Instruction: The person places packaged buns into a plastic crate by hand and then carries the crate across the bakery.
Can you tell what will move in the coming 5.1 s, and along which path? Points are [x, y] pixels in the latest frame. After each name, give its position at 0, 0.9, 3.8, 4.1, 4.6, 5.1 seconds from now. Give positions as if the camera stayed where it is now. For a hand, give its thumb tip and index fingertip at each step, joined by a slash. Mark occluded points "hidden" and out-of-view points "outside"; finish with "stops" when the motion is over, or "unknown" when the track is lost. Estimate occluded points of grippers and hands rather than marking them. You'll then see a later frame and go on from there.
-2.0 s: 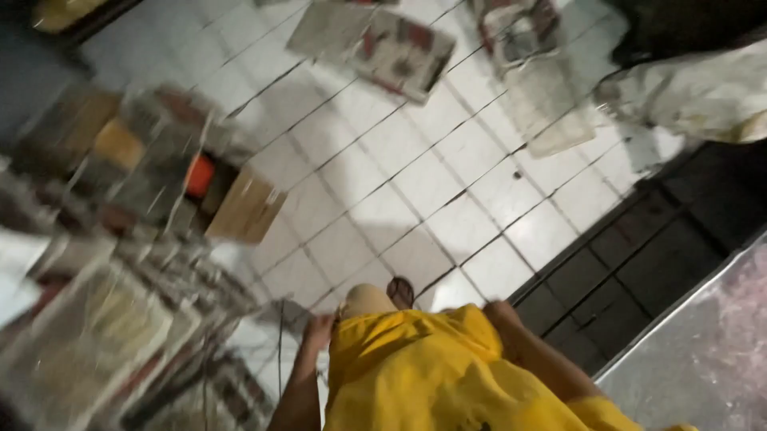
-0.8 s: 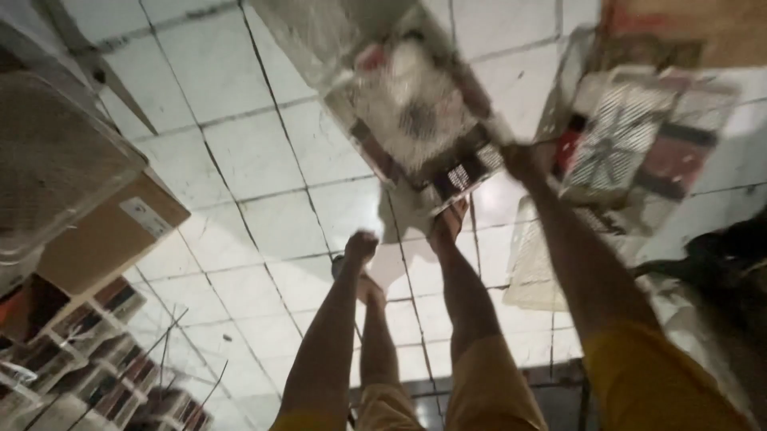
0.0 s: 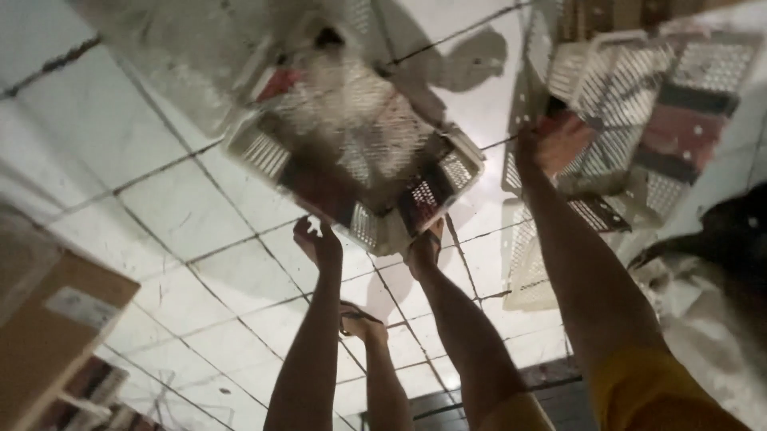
white plastic crate with red panels: [635, 114] [528, 276] outside outside stops
left hand: [328, 225]/[316, 220] [457, 398]/[445, 381] outside outside outside outside
right hand: [513, 125]/[544, 125] outside outside outside outside outside

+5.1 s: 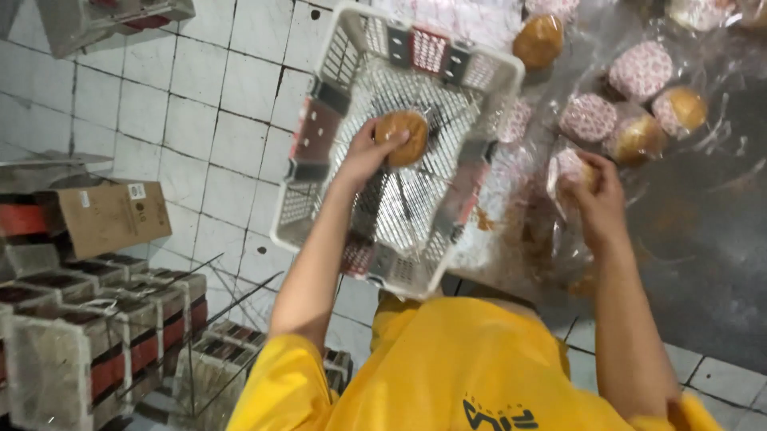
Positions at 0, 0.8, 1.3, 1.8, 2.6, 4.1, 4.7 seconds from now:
packaged bun: [401, 138] [367, 77] [374, 85] stops
packaged bun: [573, 177] [410, 86] [400, 76] [398, 87] [426, 92] stops
packaged bun: [513, 120] [513, 106] [470, 146] [436, 105] [470, 110] stops
packaged bun: [588, 119] [588, 119] [588, 119] [588, 119] [571, 177] [371, 144] [370, 141]
packaged bun: hidden hidden hidden hidden hidden [423, 151] [460, 151]
packaged bun: [641, 69] [641, 69] [641, 69] [641, 69] [641, 69] [610, 58] [626, 89]
left hand: [413, 133]/[395, 119] [404, 120]/[425, 80] [464, 143]/[459, 105] [402, 115]/[412, 81] [575, 225]/[548, 155] [428, 162]/[419, 132] [595, 202]/[609, 180]
right hand: [544, 179]/[569, 149] [498, 119]/[495, 90] [500, 135]/[537, 96] [426, 114]/[429, 85] [587, 187]/[604, 162] [566, 78]/[574, 56] [609, 112]/[628, 77]

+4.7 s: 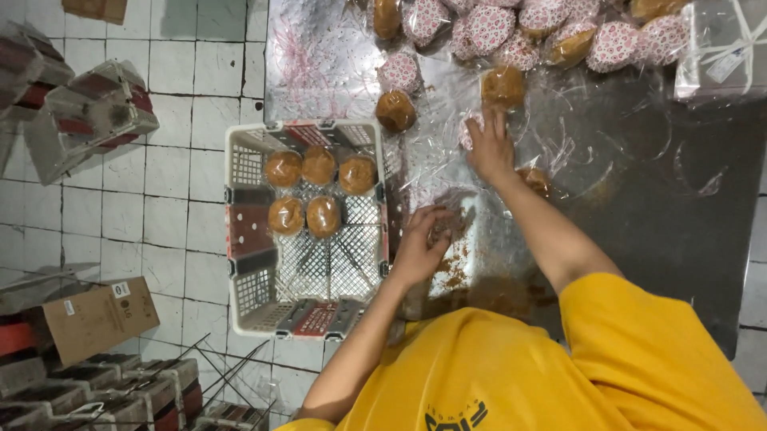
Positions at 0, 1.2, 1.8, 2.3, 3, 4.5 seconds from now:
packaged bun: [477, 132] [356, 215] [358, 209] stops
packaged bun: [533, 182] [533, 182] [495, 222] [328, 264] [284, 254] [311, 263]
packaged bun: [503, 86] [503, 86] [503, 86] [469, 134] [330, 261] [330, 261]
packaged bun: [395, 110] [395, 110] [395, 110] [395, 110] [395, 110] [523, 238]
left hand: [447, 235]/[453, 215] [319, 244]/[322, 214] [473, 248]/[453, 219] [335, 265]/[315, 247] [315, 273]/[312, 248] [533, 280]/[499, 216]
right hand: [470, 152]/[471, 124] [343, 226]/[342, 207] [484, 241]/[500, 191] [451, 160]/[454, 134] [332, 250]/[324, 235] [519, 241]/[533, 210]

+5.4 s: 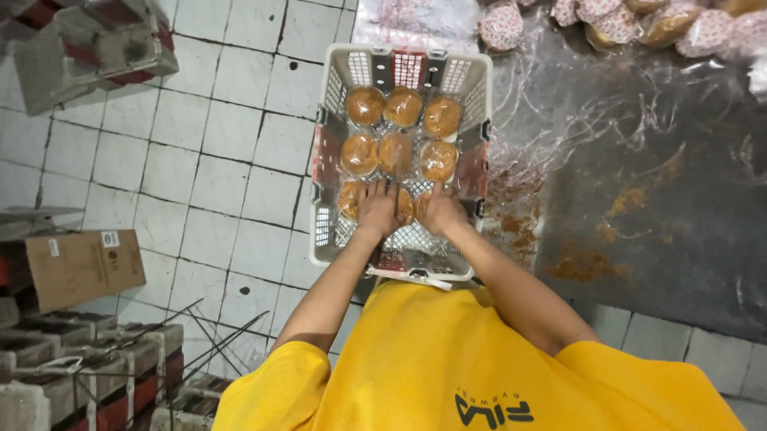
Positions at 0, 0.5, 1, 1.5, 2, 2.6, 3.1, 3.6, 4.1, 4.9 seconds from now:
packaged bun: hidden hidden [463, 151] [508, 99] [508, 99] [501, 100] [560, 149] [533, 170] stops
packaged bun: hidden hidden hidden hidden hidden hidden outside [659, 152] [657, 190] [648, 283]
packaged bun: hidden hidden hidden hidden hidden hidden outside [600, 36] stops
left hand: [406, 221]/[397, 185] [407, 166]/[406, 149] [508, 161]/[472, 130] [603, 158]/[594, 152] [568, 136]/[560, 131] [523, 126]/[507, 89] [555, 177]/[571, 144] [631, 192]/[637, 133] [666, 207]/[631, 149] [672, 300]/[659, 196]
right hand: [416, 215]/[432, 194] [415, 216]/[422, 200] [518, 182]/[533, 134] [645, 177]/[641, 174] [654, 113]/[654, 113] outside outside [656, 165]/[671, 122] [651, 217]/[655, 180] [659, 194]/[665, 192]

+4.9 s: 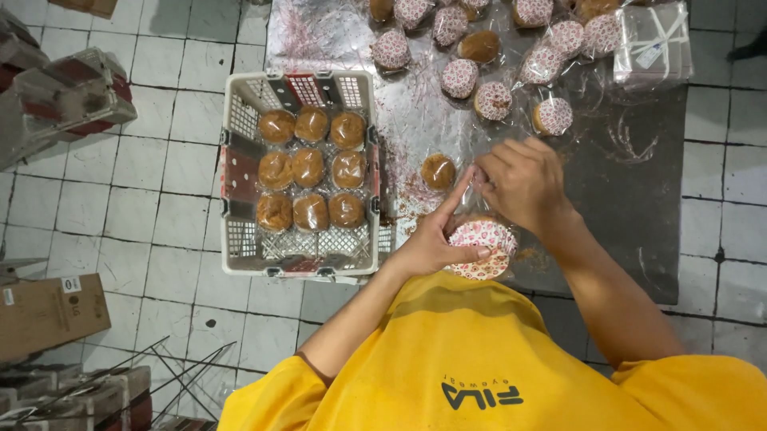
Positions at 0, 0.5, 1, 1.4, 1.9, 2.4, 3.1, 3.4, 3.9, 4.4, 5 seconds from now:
packaged bun: [439, 171] [439, 171] [439, 171] [439, 171] [439, 171] [439, 171] [369, 186] [308, 243] [310, 244] stops
packaged bun: [479, 248] [514, 258] [522, 226] [551, 166] [538, 193] [496, 200] [265, 241] [274, 232] [278, 242] [282, 237] [282, 237]
bun in patterned paper cup: [459, 78] [459, 78] [459, 78] [459, 78] [459, 78] [459, 78] [459, 78] [459, 78] [459, 78] [456, 80] [445, 146]
left hand: [487, 258]/[469, 170] [523, 269]/[512, 183] [528, 221]/[519, 174] [561, 191]/[515, 146] [514, 157]/[513, 161] [481, 193]/[467, 196] [280, 231]/[272, 217] [281, 235]/[283, 217] [282, 240]/[278, 227] [304, 205]/[288, 176] [458, 136]/[432, 127]
right hand: [485, 170]/[486, 168] [520, 188]/[521, 184] [720, 188]/[710, 187] [530, 197]/[542, 177] [564, 157]/[567, 158] [505, 217]/[505, 202] [359, 207]/[348, 165] [312, 259]/[293, 232] [310, 262]/[301, 232] [438, 108]/[439, 74] [467, 117]/[459, 122]

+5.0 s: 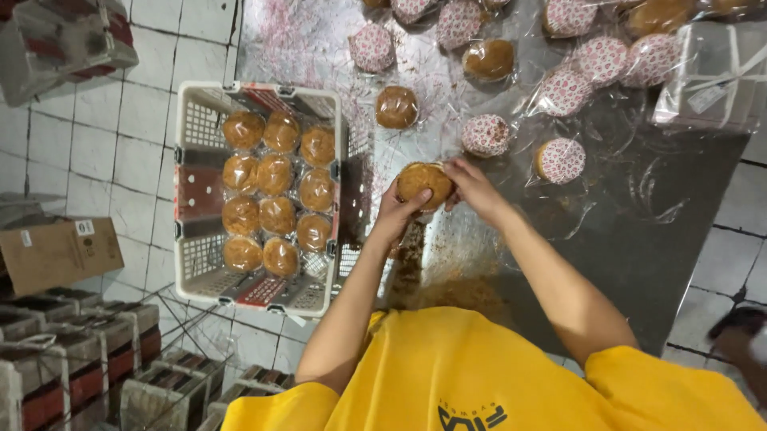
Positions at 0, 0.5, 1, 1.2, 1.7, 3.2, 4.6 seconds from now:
packaged bun: [560, 159] [560, 159] [560, 159] [560, 159] [560, 159] [560, 159] [540, 222]
bun in patterned paper cup: [423, 186] [441, 220] [493, 221] [506, 221] [522, 214] [501, 197] [501, 197]
packaged bun: [485, 134] [485, 134] [485, 134] [485, 134] [485, 134] [482, 131] [490, 174]
left hand: [430, 189]/[410, 164] [445, 220]/[431, 204] [471, 229]/[456, 200] [480, 229]/[472, 201] [506, 227]/[511, 208] [455, 256]/[451, 214] [505, 181]/[505, 130]
right hand: [447, 164]/[442, 162] [509, 160]/[515, 144] [602, 131]/[605, 127] [616, 105]/[621, 98] [594, 111]/[609, 99] [476, 143]/[487, 105] [519, 225]/[544, 204]

